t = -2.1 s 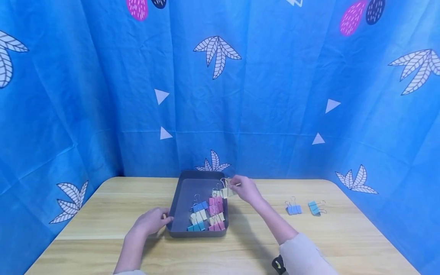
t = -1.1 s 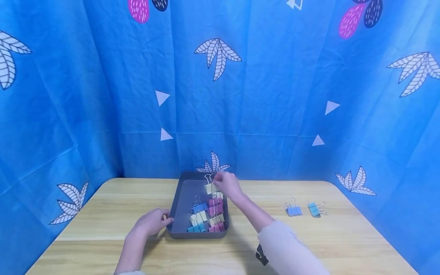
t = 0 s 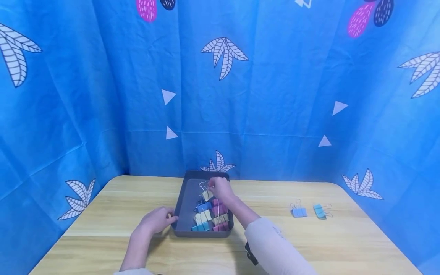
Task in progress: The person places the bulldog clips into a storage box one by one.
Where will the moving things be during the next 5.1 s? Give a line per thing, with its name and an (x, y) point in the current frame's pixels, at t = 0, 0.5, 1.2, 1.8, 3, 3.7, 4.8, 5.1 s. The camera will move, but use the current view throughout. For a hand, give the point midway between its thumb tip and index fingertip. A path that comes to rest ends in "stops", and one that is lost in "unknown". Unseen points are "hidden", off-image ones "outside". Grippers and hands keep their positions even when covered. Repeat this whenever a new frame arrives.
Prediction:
right hand: (205, 189) (205, 194) (207, 195) (208, 190) (243, 187) (260, 183) (303, 202) (301, 205)

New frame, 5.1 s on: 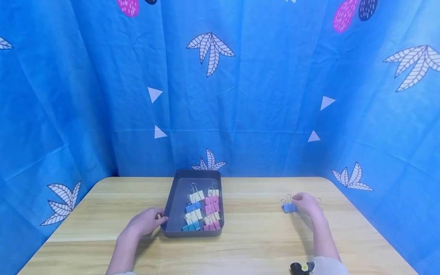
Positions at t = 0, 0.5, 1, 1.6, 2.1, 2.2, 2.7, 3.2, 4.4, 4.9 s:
blue bulldog clip: (289, 208) (289, 208) (289, 208) (285, 202) (280, 201) (279, 200) (272, 199) (261, 198) (235, 203) (220, 202)
right hand: (291, 201) (290, 205) (290, 204) (286, 198) (280, 196) (280, 196) (272, 194) (260, 194) (233, 198) (218, 198)

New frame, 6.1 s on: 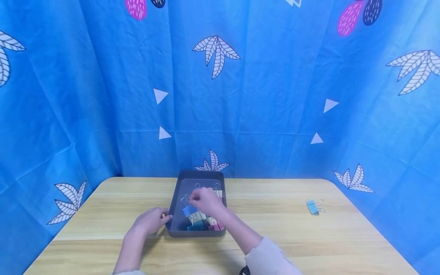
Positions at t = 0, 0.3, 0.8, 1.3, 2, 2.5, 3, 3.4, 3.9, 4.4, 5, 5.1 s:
blue bulldog clip: (190, 210) (184, 212) (181, 217) (181, 225) stops
right hand: (186, 204) (181, 205) (178, 212) (176, 220) (178, 220) (181, 217) (192, 210) (210, 203) (233, 200) (252, 199) (273, 201) (277, 202)

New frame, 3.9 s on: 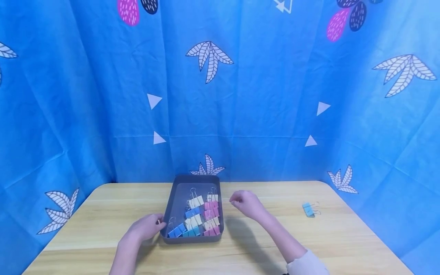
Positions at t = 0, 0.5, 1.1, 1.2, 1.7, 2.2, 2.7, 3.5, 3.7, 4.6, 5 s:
right hand: (229, 203) (248, 201) (269, 203) (272, 204) (295, 202) (314, 209) (312, 210) (314, 212) (314, 212) (315, 208) (308, 204)

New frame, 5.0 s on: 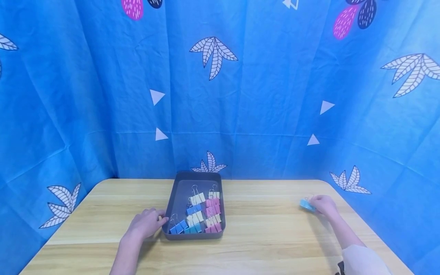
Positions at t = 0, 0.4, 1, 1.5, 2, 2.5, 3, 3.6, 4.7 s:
teal bulldog clip: (307, 205) (301, 203) (291, 202) (287, 201) (284, 200) (283, 201) (278, 198) (274, 196) (263, 195)
right hand: (310, 204) (303, 201) (292, 200) (287, 200) (285, 199) (284, 199) (279, 197) (275, 194) (264, 193)

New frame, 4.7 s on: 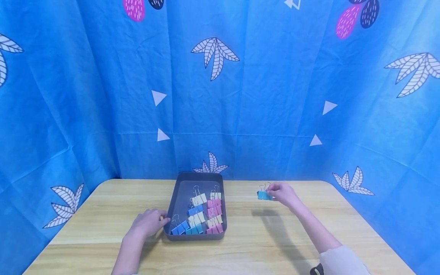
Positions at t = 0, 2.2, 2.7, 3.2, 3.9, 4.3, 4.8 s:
teal bulldog clip: (265, 196) (240, 196) (234, 197) (227, 197) (213, 198) (206, 201) (194, 203)
right hand: (266, 194) (240, 194) (234, 194) (226, 194) (212, 196) (205, 198) (193, 199)

